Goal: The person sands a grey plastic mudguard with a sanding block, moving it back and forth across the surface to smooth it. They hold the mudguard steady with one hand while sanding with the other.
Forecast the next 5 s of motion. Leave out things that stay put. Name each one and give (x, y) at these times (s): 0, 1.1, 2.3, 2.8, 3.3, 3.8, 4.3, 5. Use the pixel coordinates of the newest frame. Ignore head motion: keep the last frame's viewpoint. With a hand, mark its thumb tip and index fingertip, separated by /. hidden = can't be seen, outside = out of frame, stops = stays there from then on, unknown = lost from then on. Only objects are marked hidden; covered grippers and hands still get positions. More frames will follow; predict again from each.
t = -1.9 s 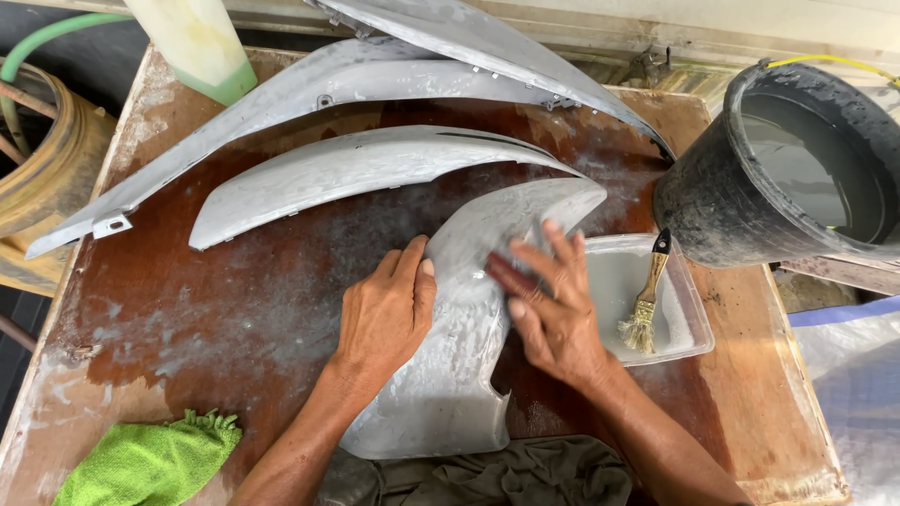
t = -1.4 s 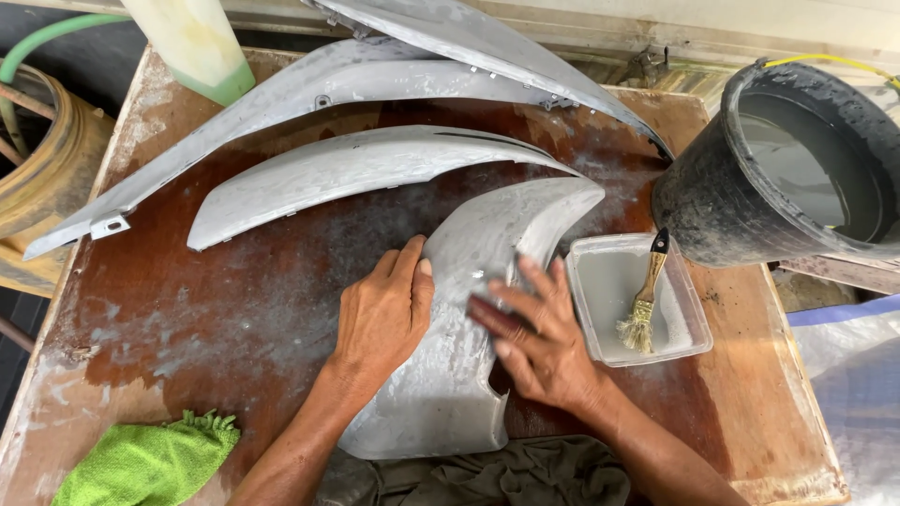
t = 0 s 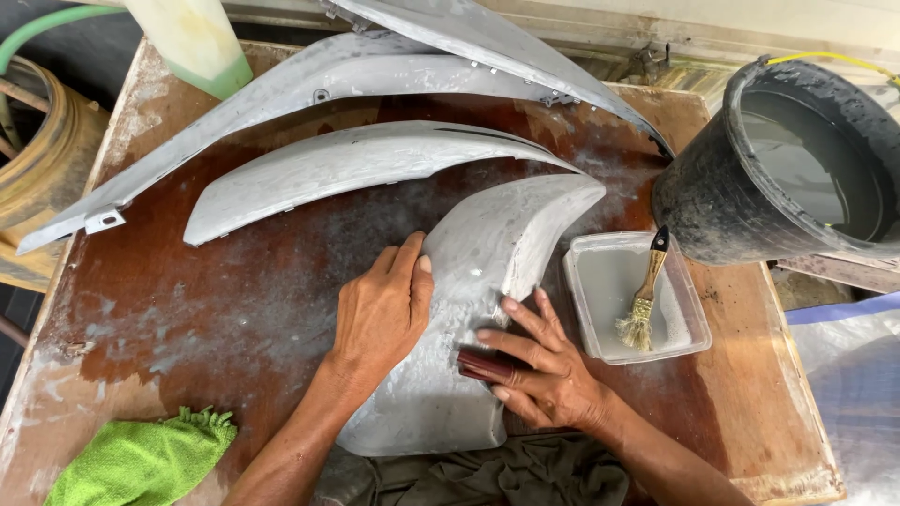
dark red sanding block: (485, 367) (507, 302) (511, 289) (511, 295) (486, 349) (497, 328) (497, 333) (488, 351)
left hand: (419, 264)/(416, 237) (419, 262)/(419, 237) (421, 264)/(422, 239) (426, 268)/(421, 238) (458, 283)/(467, 237) (458, 283)/(461, 237) (457, 283)/(461, 239) (449, 276)/(463, 236)
right hand: (493, 388)/(473, 365) (514, 323)/(490, 297) (516, 308)/(495, 277) (511, 318)/(494, 287) (495, 372)/(474, 357) (507, 348)/(485, 324) (507, 354)/(486, 330) (501, 370)/(479, 355)

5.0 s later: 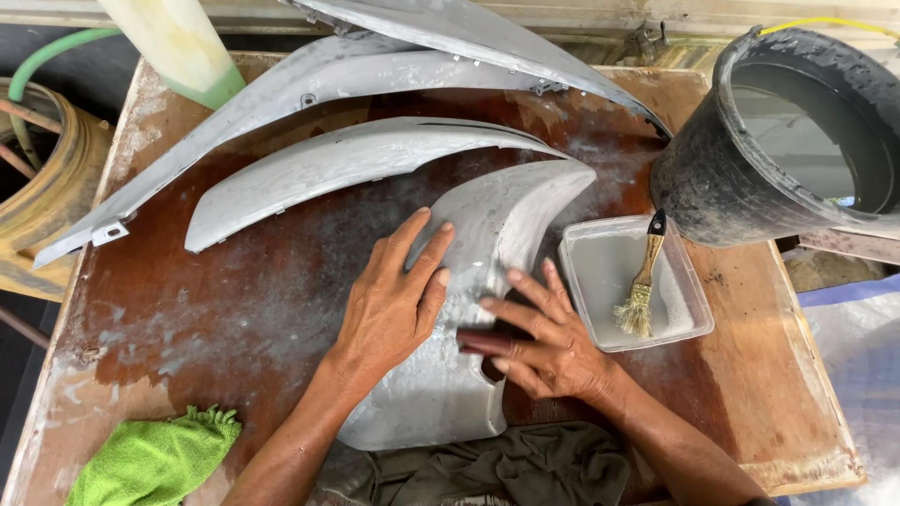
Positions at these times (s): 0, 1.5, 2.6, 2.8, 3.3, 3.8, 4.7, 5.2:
dark red sanding block: (484, 342) (474, 324) (467, 333) (482, 302) (477, 324) (466, 338) (461, 312) (484, 278)
left hand: (439, 269)/(450, 229) (424, 265)/(448, 230) (423, 266)/(447, 232) (423, 266)/(447, 231) (425, 273)/(439, 229) (424, 262)/(416, 213) (421, 254)/(410, 217) (432, 241)/(428, 200)
right hand: (496, 360)/(476, 346) (483, 344)/(460, 327) (477, 354)/(462, 344) (491, 324)/(471, 302) (487, 341)/(470, 324) (474, 361)/(456, 337) (469, 334)/(444, 309) (487, 301)/(470, 278)

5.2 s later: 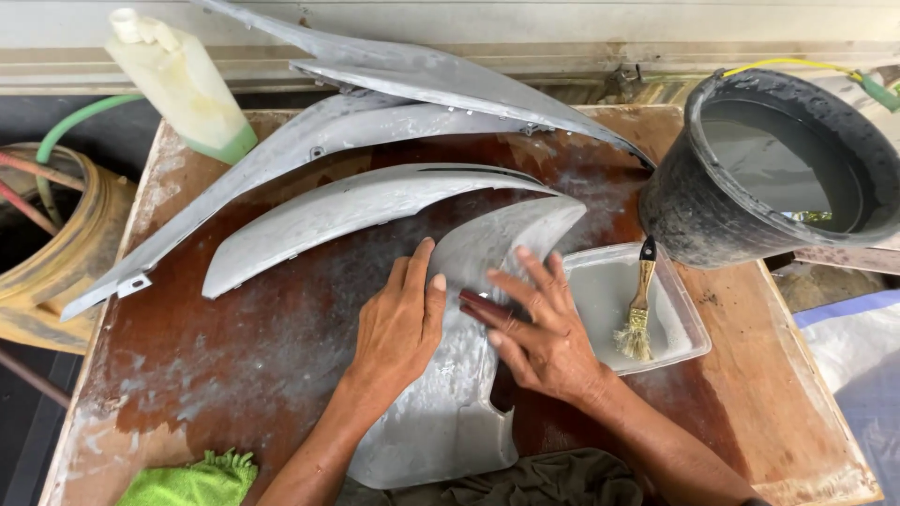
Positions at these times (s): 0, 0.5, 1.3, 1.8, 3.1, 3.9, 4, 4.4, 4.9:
dark red sanding block: (485, 311) (486, 330) (493, 315) (512, 271) (523, 249) (530, 237) (532, 233) (524, 241) (523, 242)
right hand: (489, 332)/(473, 311) (491, 350)/(471, 332) (502, 333)/(484, 316) (517, 293)/(502, 270) (521, 264)/(512, 247) (528, 254)/(519, 235) (529, 253)/(520, 238) (523, 257)/(512, 245) (523, 258)/(512, 245)

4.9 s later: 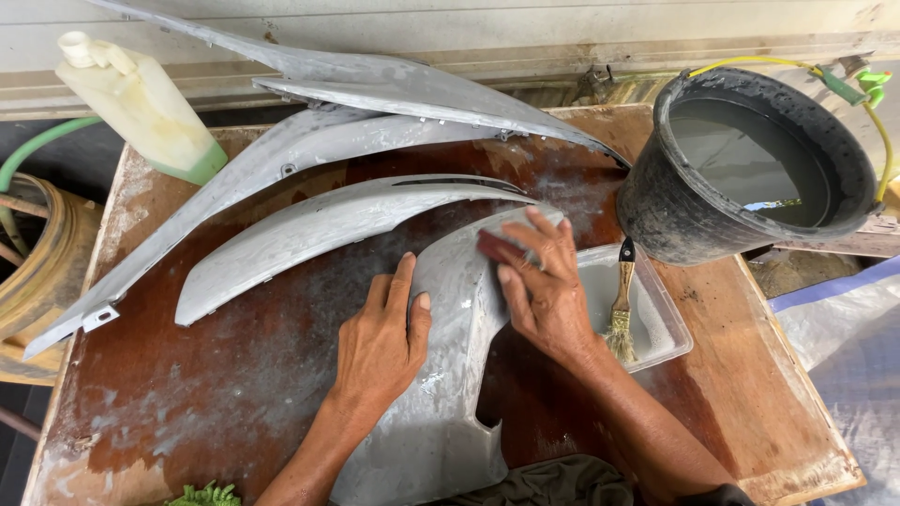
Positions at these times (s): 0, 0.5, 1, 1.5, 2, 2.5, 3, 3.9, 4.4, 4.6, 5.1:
dark red sanding block: (501, 249) (504, 247) (492, 257) (489, 270) (495, 257) (522, 227) (536, 218) (587, 240) (597, 279) (595, 249) (537, 211)
left hand: (420, 298)/(409, 256) (419, 298)/(410, 256) (419, 297)/(410, 255) (418, 298)/(409, 256) (418, 297)/(409, 255) (417, 298)/(409, 256) (418, 298)/(409, 255) (566, 307)/(552, 268) (590, 338)/(559, 311) (583, 328)/(562, 306) (456, 255)/(438, 226)
right hand: (502, 266)/(490, 252) (502, 266)/(491, 250) (498, 273)/(485, 259) (495, 291)/(479, 273) (499, 275)/(485, 255) (521, 244)/(509, 223) (535, 236)/(519, 214) (581, 254)/(575, 244) (594, 290)/(594, 288) (596, 263)/(588, 256) (532, 224)/(526, 213)

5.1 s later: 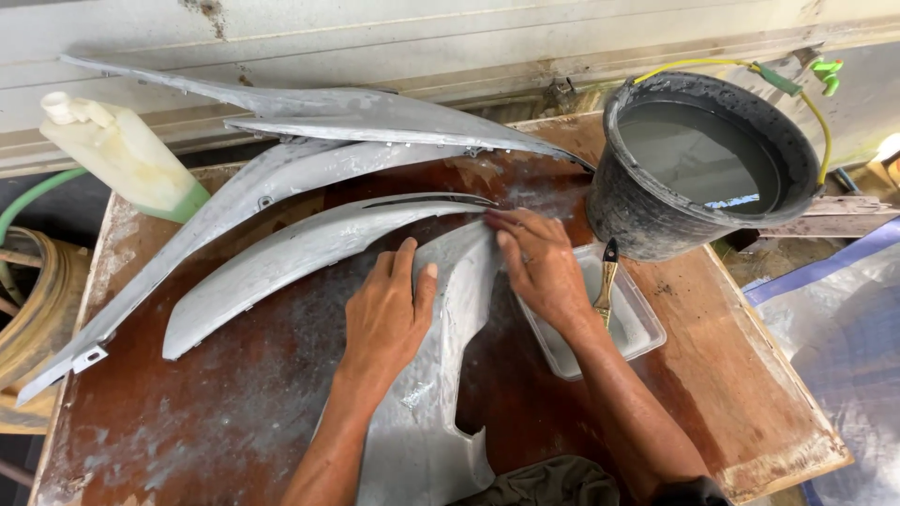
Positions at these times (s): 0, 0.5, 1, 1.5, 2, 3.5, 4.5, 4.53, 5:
dark red sanding block: (502, 222) (502, 220) (495, 224) (518, 215) (523, 219) (487, 234) (480, 229) (478, 230) (452, 250)
right hand: (498, 234)/(492, 224) (506, 228)/(495, 222) (497, 235)/(487, 225) (519, 224)/(512, 217) (520, 231)/(514, 219) (485, 245)/(475, 236) (481, 239)/(471, 230) (477, 242)/(467, 233) (450, 261)/(439, 251)

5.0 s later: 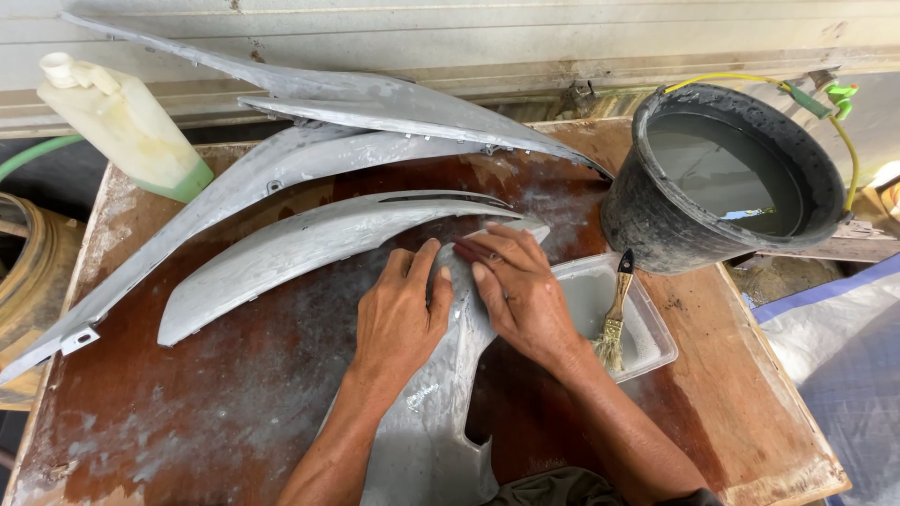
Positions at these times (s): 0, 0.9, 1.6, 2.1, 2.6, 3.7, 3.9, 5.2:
dark red sanding block: (474, 253) (483, 236) (477, 236) (474, 239) (456, 254) (461, 266) (476, 252) (476, 268)
right hand: (472, 265)/(460, 253) (486, 252)/(476, 237) (481, 252)/(470, 237) (476, 257)/(464, 245) (460, 272)/(449, 258) (469, 285)/(453, 267) (478, 270)/(463, 253) (482, 285)/(465, 266)

